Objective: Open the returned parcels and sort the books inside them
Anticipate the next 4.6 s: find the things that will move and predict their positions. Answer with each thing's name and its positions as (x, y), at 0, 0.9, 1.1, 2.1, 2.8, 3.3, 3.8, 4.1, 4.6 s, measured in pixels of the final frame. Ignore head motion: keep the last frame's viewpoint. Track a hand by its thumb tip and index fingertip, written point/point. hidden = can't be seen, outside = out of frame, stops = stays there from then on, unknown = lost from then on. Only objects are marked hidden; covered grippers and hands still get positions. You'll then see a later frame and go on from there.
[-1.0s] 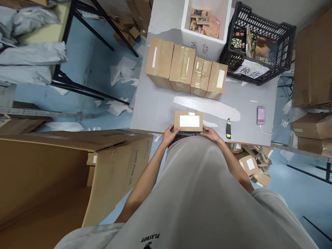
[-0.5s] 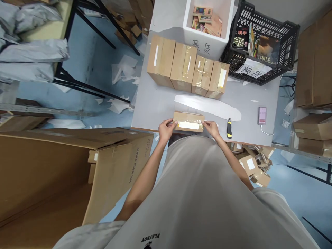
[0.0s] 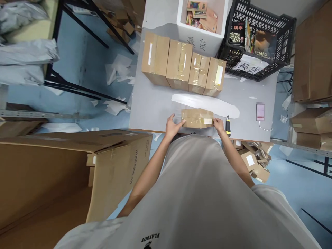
small taped cardboard parcel: (197, 118) (191, 118) (191, 117) (207, 123) (189, 121) (198, 122) (205, 123) (197, 124) (182, 123)
left hand: (184, 120)/(177, 114) (184, 115)/(181, 114) (183, 113)/(181, 113) (196, 118)/(195, 120) (177, 117)/(175, 117) (192, 124)/(192, 120) (210, 134)/(211, 126) (190, 124)/(189, 120) (170, 121)/(169, 119)
right hand: (211, 115)/(210, 120) (200, 117)/(197, 116) (200, 116)/(197, 115) (218, 119)/(220, 115) (200, 118)/(199, 116) (210, 121)/(210, 121) (216, 121)/(215, 125) (209, 122)/(208, 124) (184, 125)/(192, 119)

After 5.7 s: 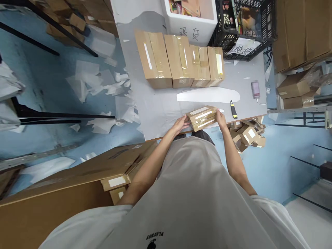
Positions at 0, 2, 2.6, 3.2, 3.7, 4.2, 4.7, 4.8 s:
small taped cardboard parcel: (202, 118) (192, 120) (194, 119) (197, 108) (196, 105) (199, 107) stops
yellow and black utility knife: (233, 110) hidden (222, 110) (217, 104) (218, 105) (221, 109) (206, 109) (203, 110)
right hand: (217, 106)/(214, 116) (222, 95)/(225, 93) (219, 107)/(219, 108) (215, 104)/(213, 104) (215, 105)/(215, 108) (218, 108)/(218, 110) (200, 112)/(204, 111) (196, 113)/(201, 112)

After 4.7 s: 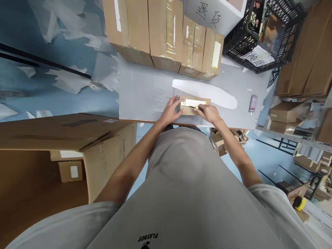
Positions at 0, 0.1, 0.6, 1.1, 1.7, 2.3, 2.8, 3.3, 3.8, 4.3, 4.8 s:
small taped cardboard parcel: (194, 106) (194, 107) (195, 107) (197, 107) (194, 107) (192, 106) (192, 107) (191, 107) (192, 107) (183, 107) (180, 105)
yellow and black utility knife: (200, 109) (197, 109) (192, 107) (195, 109) (211, 110) (216, 109) (216, 108) (216, 108) (225, 109) (211, 110) (205, 111)
left hand: (186, 111)/(183, 100) (185, 112)/(184, 101) (185, 112)/(185, 101) (185, 113)/(185, 102) (184, 112)/(183, 101) (189, 103)/(181, 100) (191, 103)/(180, 101) (192, 103)/(180, 101) (191, 102)/(180, 100) (176, 101)/(165, 100) (167, 98)/(163, 99)
right hand: (193, 110)/(197, 110) (188, 110)/(194, 110) (186, 108)/(193, 109) (186, 108)/(192, 108) (205, 109)/(204, 110) (211, 108)/(207, 109) unknown

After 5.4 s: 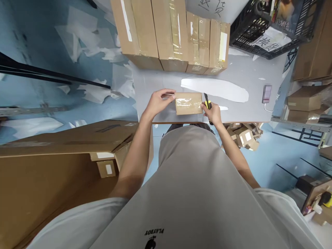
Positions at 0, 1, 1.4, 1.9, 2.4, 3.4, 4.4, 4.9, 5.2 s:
small taped cardboard parcel: (189, 103) (196, 103) (196, 102) (196, 102) (196, 104) (195, 103) (196, 104) (196, 105) (192, 104)
yellow and black utility knife: (209, 107) (195, 111) (190, 109) (189, 110) (187, 111) (213, 109) (209, 106) (210, 113) (212, 117)
left hand: (177, 96)/(175, 93) (185, 98)/(183, 96) (187, 98)/(183, 96) (187, 99)/(183, 96) (184, 100)/(183, 98) (203, 111)/(208, 105) (202, 115)/(209, 106) (202, 115)/(209, 107) (198, 115)/(204, 106)
right hand: (199, 103)/(201, 106) (194, 113)/(193, 111) (189, 111)/(187, 107) (187, 112)/(187, 106) (185, 114)/(184, 113) (212, 112)/(212, 105) (210, 111)/(210, 106) (211, 115)/(210, 113) (211, 119)/(211, 114)

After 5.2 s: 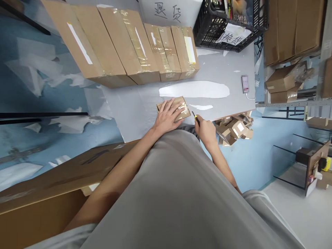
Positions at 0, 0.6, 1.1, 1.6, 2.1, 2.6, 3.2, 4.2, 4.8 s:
small taped cardboard parcel: (174, 111) (156, 114) (178, 110) (179, 112) (178, 112) (182, 112) (184, 114) (183, 111) (168, 113)
yellow and black utility knife: (197, 119) (181, 112) (198, 115) (173, 114) (171, 114) (179, 114) (201, 114) (213, 103) (200, 109)
left hand: (183, 120)/(187, 110) (142, 125)/(141, 119) (165, 119)/(163, 115) (167, 118)/(163, 107) (167, 119)/(164, 108) (168, 119)/(166, 109) (169, 119)/(169, 110) (172, 114)/(167, 112) (153, 114)/(152, 115)
right hand: (196, 121)/(196, 116) (177, 107)/(178, 113) (194, 110)/(197, 116) (173, 115)/(174, 113) (171, 116)/(173, 115) (181, 115)/(179, 115) (202, 117)/(200, 116) (210, 104)/(203, 105) (191, 106)/(196, 111)

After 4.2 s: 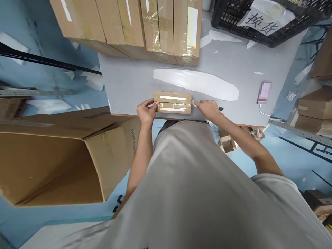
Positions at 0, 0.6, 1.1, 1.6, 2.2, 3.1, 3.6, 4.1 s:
small taped cardboard parcel: (173, 103) (159, 100) (163, 97) (165, 99) (165, 99) (168, 100) (164, 102) (165, 101)
yellow and black utility knife: (207, 107) (186, 109) (184, 102) (185, 105) (155, 104) (151, 108) (151, 111) (158, 117)
left hand: (158, 102)/(155, 99) (140, 96)/(140, 96) unknown
right hand: (202, 107)/(196, 105) (175, 102)/(182, 108) (174, 98)/(181, 104) (177, 100)/(182, 103) (150, 107)/(158, 97) (149, 112)/(154, 109) (151, 116)/(156, 110) (156, 120)/(161, 116)

